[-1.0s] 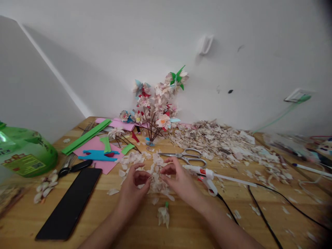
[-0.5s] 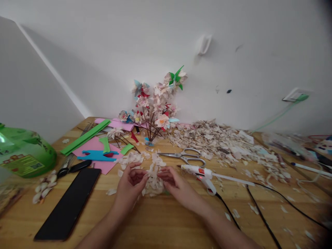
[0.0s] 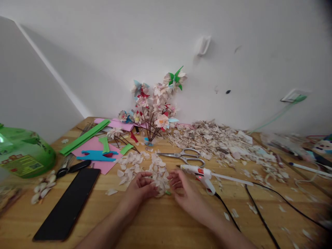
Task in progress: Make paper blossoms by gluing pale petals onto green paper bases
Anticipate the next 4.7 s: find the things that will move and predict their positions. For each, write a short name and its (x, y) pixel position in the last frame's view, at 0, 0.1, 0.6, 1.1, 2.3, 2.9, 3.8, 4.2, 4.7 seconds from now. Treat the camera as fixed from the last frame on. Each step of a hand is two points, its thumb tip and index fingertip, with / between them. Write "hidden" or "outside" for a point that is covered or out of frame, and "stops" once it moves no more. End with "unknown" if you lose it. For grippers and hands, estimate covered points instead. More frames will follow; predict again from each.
pale paper blossom with green base: (162, 187) (162, 188) (170, 206) (176, 226) stops
white hot glue gun: (199, 173) (199, 173) (199, 173) (199, 173) (199, 173) (192, 185) (187, 186) stops
pale petal: (154, 181) (155, 180) (153, 178) (152, 176) (178, 205) (160, 178) stops
left hand: (157, 183)/(151, 175) (157, 183)/(150, 175) (154, 178)/(148, 170) (153, 175)/(147, 169) (181, 208)/(174, 191) (161, 177)/(152, 172) stops
right hand: (172, 191)/(168, 174) (172, 195)/(167, 175) (182, 207)/(174, 186) (178, 222)/(173, 185) (211, 188)/(208, 173) (188, 192)/(187, 189) (183, 192)/(187, 196) stops

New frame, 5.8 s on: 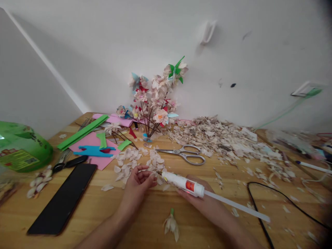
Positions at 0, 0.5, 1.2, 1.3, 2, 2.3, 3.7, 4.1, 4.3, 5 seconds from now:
pale paper blossom with green base: (172, 224) (172, 224) (172, 224) (172, 224) (172, 224) (170, 224) (171, 202) (171, 205) (170, 209) (171, 204)
white hot glue gun: (185, 184) (186, 185) (193, 171) (196, 169) stops
pale petal: (155, 174) (155, 175) (151, 173) (150, 171) (151, 174) (150, 176) (156, 180) (156, 181) (155, 181) (162, 189)
left hand: (157, 173)/(147, 168) (156, 173)/(147, 168) (152, 170)/(145, 166) (151, 170)/(143, 166) (151, 173)/(144, 168) (151, 176)/(144, 171) (155, 181)/(143, 165) (155, 182)/(144, 166) (156, 182)/(144, 166) (160, 190)/(150, 172)
right hand: (179, 188)/(185, 193) (180, 189)/(187, 196) (188, 177)/(186, 172) (190, 176)/(188, 170) (199, 203)/(200, 208) (178, 211)/(170, 213) (168, 205)/(176, 194) (167, 205)/(174, 195) (169, 205)/(173, 198) (173, 203)/(174, 196)

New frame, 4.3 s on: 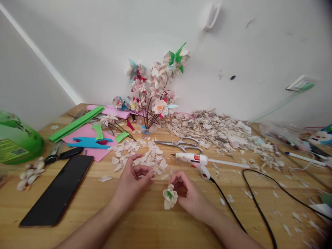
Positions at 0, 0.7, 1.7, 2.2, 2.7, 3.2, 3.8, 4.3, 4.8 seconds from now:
pale paper blossom with green base: (170, 196) (170, 192) (170, 192) (171, 188) (171, 178) (167, 181) (167, 184) (169, 196) (168, 195)
pale petal: (155, 171) (162, 178) (160, 188) (161, 185) hidden hidden hidden hidden hidden
left hand: (155, 172)/(143, 157) (160, 178)/(149, 162) (164, 187)/(155, 172) (164, 187)/(156, 169) (170, 188)/(153, 161) (170, 188)/(152, 158) (170, 192)/(152, 159) (172, 202)/(156, 162) (168, 201)/(158, 160)
right hand: (168, 193)/(172, 186) (172, 191)/(174, 184) (171, 192)/(172, 185) (170, 191)/(172, 184) (167, 190)/(175, 175) (165, 191)/(177, 177) (164, 192)/(177, 177) (164, 202)/(175, 181) (167, 194)/(175, 183)

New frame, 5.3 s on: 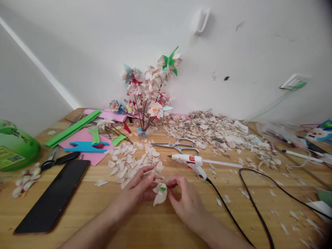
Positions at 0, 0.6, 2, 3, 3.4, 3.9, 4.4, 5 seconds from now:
pale paper blossom with green base: (160, 192) (156, 197) (138, 180) (137, 186) (150, 207) (150, 200) (155, 223) (155, 223)
left hand: (152, 173)/(154, 167) (156, 193)/(152, 169) (139, 171)/(138, 158) (140, 178)/(142, 166) (152, 209)/(161, 188) (152, 195)/(156, 182) (150, 175)/(157, 175) (147, 154)/(148, 143)
right hand: (171, 189)/(168, 185) (168, 193)/(162, 192) (161, 192)/(159, 166) (217, 172)/(223, 183) (203, 165)/(205, 168) (202, 177)/(195, 159) (182, 170)/(180, 166) (185, 165)/(183, 169)

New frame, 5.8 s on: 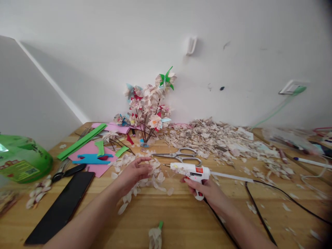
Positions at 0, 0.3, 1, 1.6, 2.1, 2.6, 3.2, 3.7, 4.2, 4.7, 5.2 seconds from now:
white hot glue gun: (193, 172) (194, 170) (192, 175) (192, 178) (191, 178) (188, 189) stops
pale petal: (154, 165) (162, 179) (170, 190) (172, 190) (171, 190) (155, 176) stops
left hand: (153, 167)/(151, 159) (163, 185)/(161, 167) (168, 193)/(170, 174) (170, 190)/(158, 175) (169, 187)/(156, 171) (154, 174)/(142, 166) (155, 174)/(144, 166) stops
right hand: (185, 178)/(183, 180) (183, 179)/(184, 174) (177, 188)/(178, 180) (174, 188)/(177, 183) (177, 185)/(178, 183) (180, 194)/(186, 197) stops

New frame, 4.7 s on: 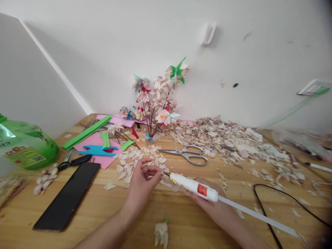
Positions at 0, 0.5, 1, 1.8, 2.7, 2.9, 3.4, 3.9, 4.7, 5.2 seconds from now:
pale paper blossom with green base: (161, 233) (161, 233) (161, 233) (161, 233) (174, 211) (171, 219) (170, 210) (175, 195) (178, 208) (178, 208)
white hot glue gun: (196, 187) (196, 187) (198, 176) (198, 172) stops
pale petal: (162, 172) (163, 173) (163, 172) (163, 172) (160, 171) (165, 182) (161, 172) (159, 171) (171, 195) (171, 199)
left hand: (163, 171)/(152, 162) (163, 171)/(152, 162) (160, 169)/(151, 163) (162, 170)/(152, 162) (159, 170)/(150, 160) (161, 178)/(156, 165) (158, 172)/(152, 160) (157, 169)/(148, 160) (166, 201)/(172, 184) (164, 202)/(176, 190)
right hand: (187, 190)/(196, 197) (187, 189)/(195, 196) (191, 180)/(190, 176) (205, 207)/(207, 206) (172, 204)/(176, 191) (179, 204)/(176, 193) (181, 200)/(176, 202) (177, 197)/(171, 194) (183, 195)/(172, 194) (183, 195)/(173, 196)

